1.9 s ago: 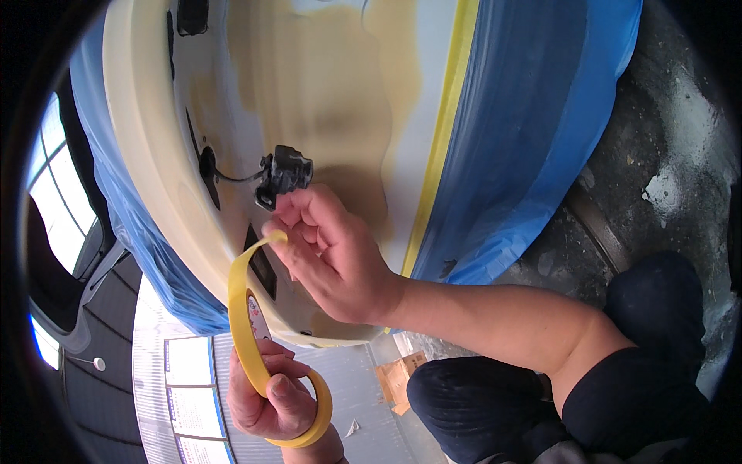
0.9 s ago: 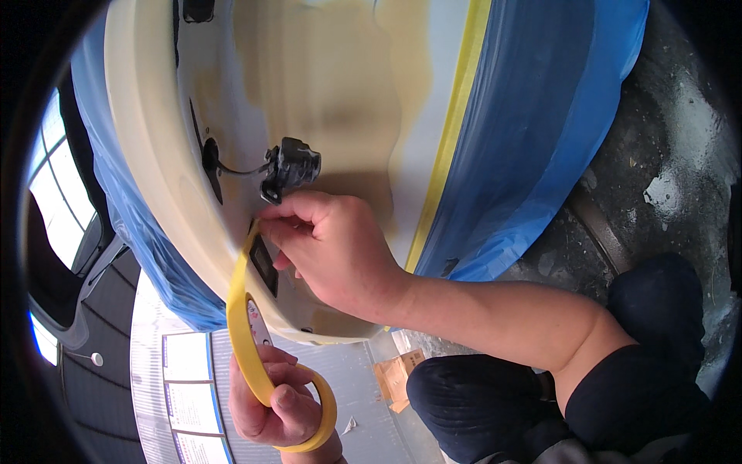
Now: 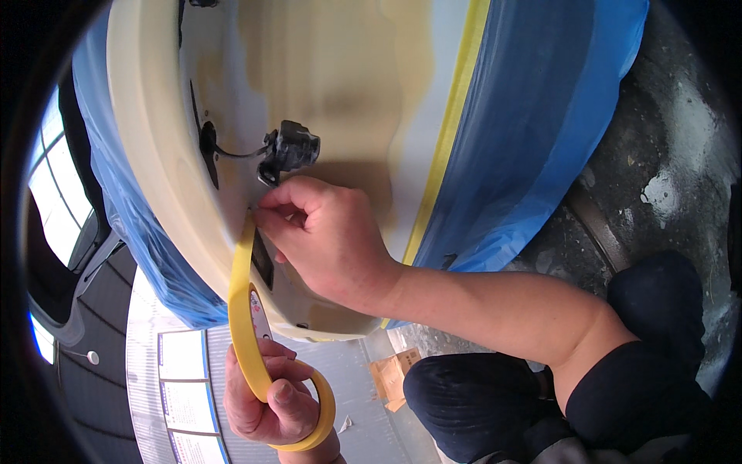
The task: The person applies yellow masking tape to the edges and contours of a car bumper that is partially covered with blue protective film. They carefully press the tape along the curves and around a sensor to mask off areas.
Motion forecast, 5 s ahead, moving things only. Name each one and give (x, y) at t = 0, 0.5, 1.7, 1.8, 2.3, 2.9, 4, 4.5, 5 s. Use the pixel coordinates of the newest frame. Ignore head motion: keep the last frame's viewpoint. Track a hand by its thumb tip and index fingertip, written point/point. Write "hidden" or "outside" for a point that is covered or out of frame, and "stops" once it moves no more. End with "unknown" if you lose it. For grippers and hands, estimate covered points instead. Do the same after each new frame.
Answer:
yellow masking tape roll: (250, 340) (250, 339) (260, 339) (261, 339) (280, 334) (285, 319) (285, 315) (288, 314) (307, 310)
left hand: (280, 390)/(284, 364) (281, 382)/(283, 361) (292, 387)/(292, 361) (294, 387)/(294, 361) (284, 369)/(308, 356) (291, 339)/(308, 336) (300, 329)/(309, 326) (304, 326)/(311, 324) (329, 318)/(335, 316)
right hand: (261, 216)/(265, 215) (257, 215)/(262, 214) (269, 250)/(244, 227) (269, 252)/(244, 230) (268, 253)/(244, 233) (255, 241)/(252, 233) (255, 232)/(253, 228) (251, 234)/(250, 226) (256, 231)/(249, 223)

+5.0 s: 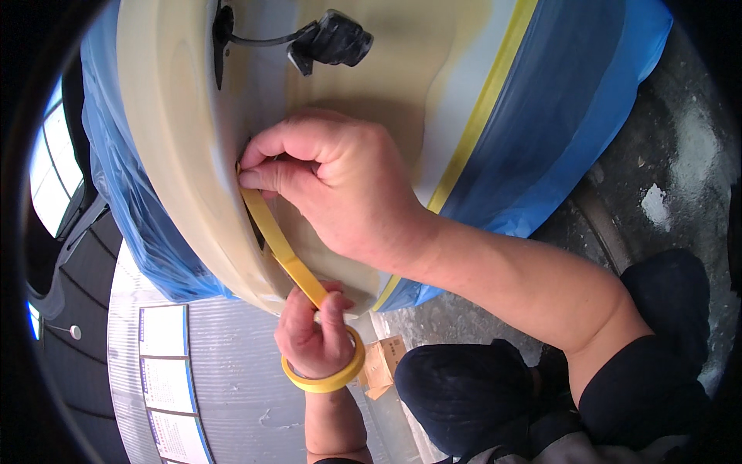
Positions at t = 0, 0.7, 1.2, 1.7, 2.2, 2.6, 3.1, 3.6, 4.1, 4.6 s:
yellow masking tape roll: (301, 280) (305, 281) (308, 283) (314, 283) (312, 283) (302, 288) (311, 276) (319, 254) hidden hidden
left hand: (327, 290)/(332, 290) (258, 276)/(294, 284) (256, 281)/(295, 287) (261, 278)/(296, 283) (260, 276)/(295, 282) (249, 275)/(287, 278) (252, 248)/(195, 226) (254, 250)/(199, 222) (259, 250)/(204, 228) (260, 241)/(205, 224)
right hand: (252, 173)/(245, 162) (250, 182)/(256, 170) (260, 215)/(260, 208) (279, 238)/(270, 235) (272, 235)/(282, 228) (301, 267)/(301, 256) (315, 252)/(304, 242) (316, 235)/(320, 228) (315, 232)/(323, 226) (309, 226)/(314, 213)

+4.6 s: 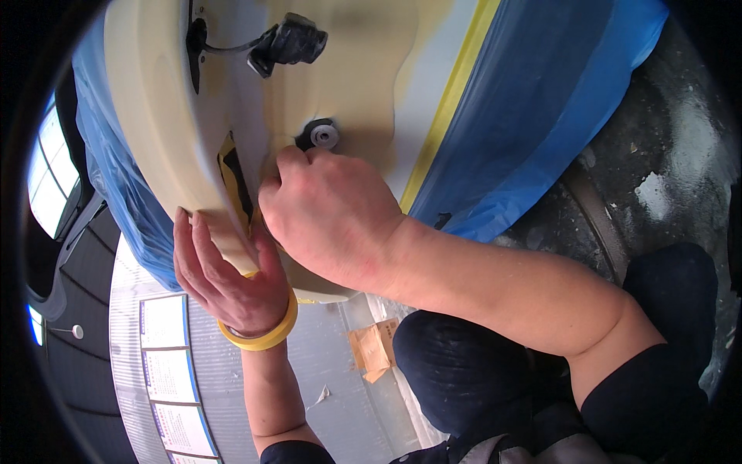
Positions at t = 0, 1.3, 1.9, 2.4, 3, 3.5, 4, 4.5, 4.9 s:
yellow masking tape roll: hidden (305, 179) (278, 165) (276, 165) (290, 128) (281, 73) (284, 101) (319, 109) (287, 98)
left hand: (247, 226)/(194, 213) (246, 211)/(178, 195) (241, 217)/(173, 196) (245, 212)/(170, 192) (241, 208)/(164, 185) (234, 194)/(153, 169) (230, 183)/(146, 156) (234, 196)/(157, 168) (234, 188)/(154, 167)
right hand: (292, 211)/(297, 198) (316, 149)/(320, 134) (285, 153)/(292, 133) (280, 154)/(297, 131) (296, 96)/(327, 83) (316, 46)/(336, 28) (313, 102)/(342, 88) (353, 107)/(375, 96) (326, 89)/(351, 81)

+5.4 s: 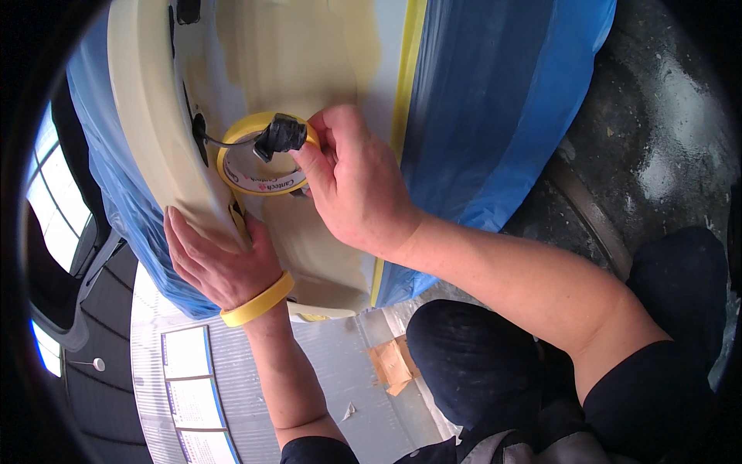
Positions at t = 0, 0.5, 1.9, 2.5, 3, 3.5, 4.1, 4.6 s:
yellow masking tape roll: (268, 153) (267, 154) (276, 153) (291, 166) (293, 171) (218, 252) (263, 261) (271, 263)
left hand: (239, 219)/(170, 206) (236, 198)/(157, 188) (221, 159)/(238, 124) (257, 187)/(275, 132) (253, 187)/(262, 141) (229, 304)/(205, 294) (263, 302)/(248, 297) (262, 308)/(254, 303)
right hand: (296, 144)/(316, 131) (293, 147)/(315, 135) (276, 269)/(253, 197) (274, 271)/(250, 196) (279, 266)/(250, 200) (273, 226)/(247, 192) (257, 240)/(241, 200) (260, 237)/(244, 218)

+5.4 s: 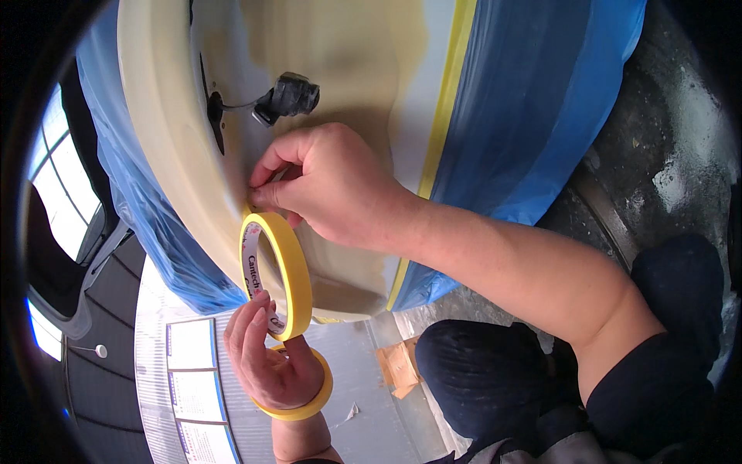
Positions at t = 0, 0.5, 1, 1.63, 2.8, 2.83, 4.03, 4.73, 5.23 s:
yellow masking tape roll: (276, 275) (290, 268) (310, 260) (302, 275) (316, 289) (317, 288) (320, 274) (322, 310) (324, 334)
left hand: (282, 319)/(258, 307) (313, 298)/(310, 288) (353, 293)/(343, 282) (320, 293)/(320, 292) (341, 295)/(331, 282) (344, 294)/(333, 281) (361, 264)/(341, 247) (405, 332)/(403, 325) (356, 351)/(345, 347)
right hand: (260, 198)/(257, 194) (256, 193)/(253, 191) (265, 205)/(260, 199) (275, 228)/(273, 222) (289, 240)/(294, 235) (290, 240)/(295, 235) (289, 239)/(289, 235) (292, 284)/(272, 253) (283, 264)/(300, 265)

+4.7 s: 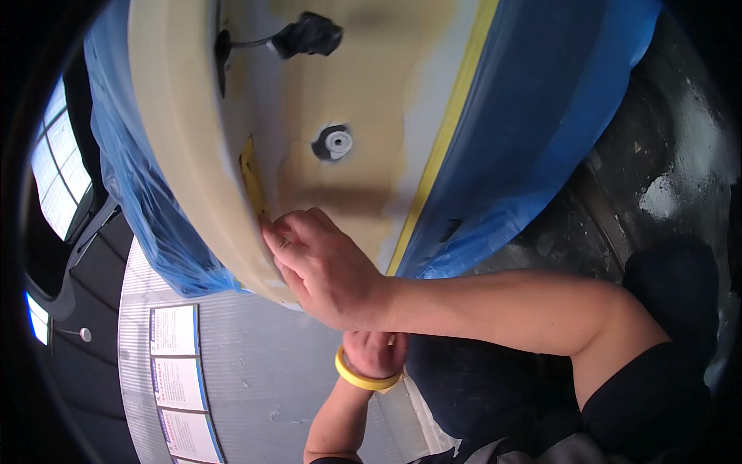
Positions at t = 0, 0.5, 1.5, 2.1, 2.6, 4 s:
yellow masking tape roll: (316, 294) (317, 320) (310, 275) (311, 264) stops
left hand: (402, 322)/(401, 313) (350, 341)/(339, 335) (333, 298)/(332, 288) (280, 255)/(306, 255) (276, 256)/(301, 255) (263, 249)/(288, 243)
right hand: (286, 262)/(266, 227) (277, 240)/(295, 244) (307, 229)/(312, 217) (279, 156)/(286, 160) (262, 101)/(286, 83) (277, 173)/(280, 174)

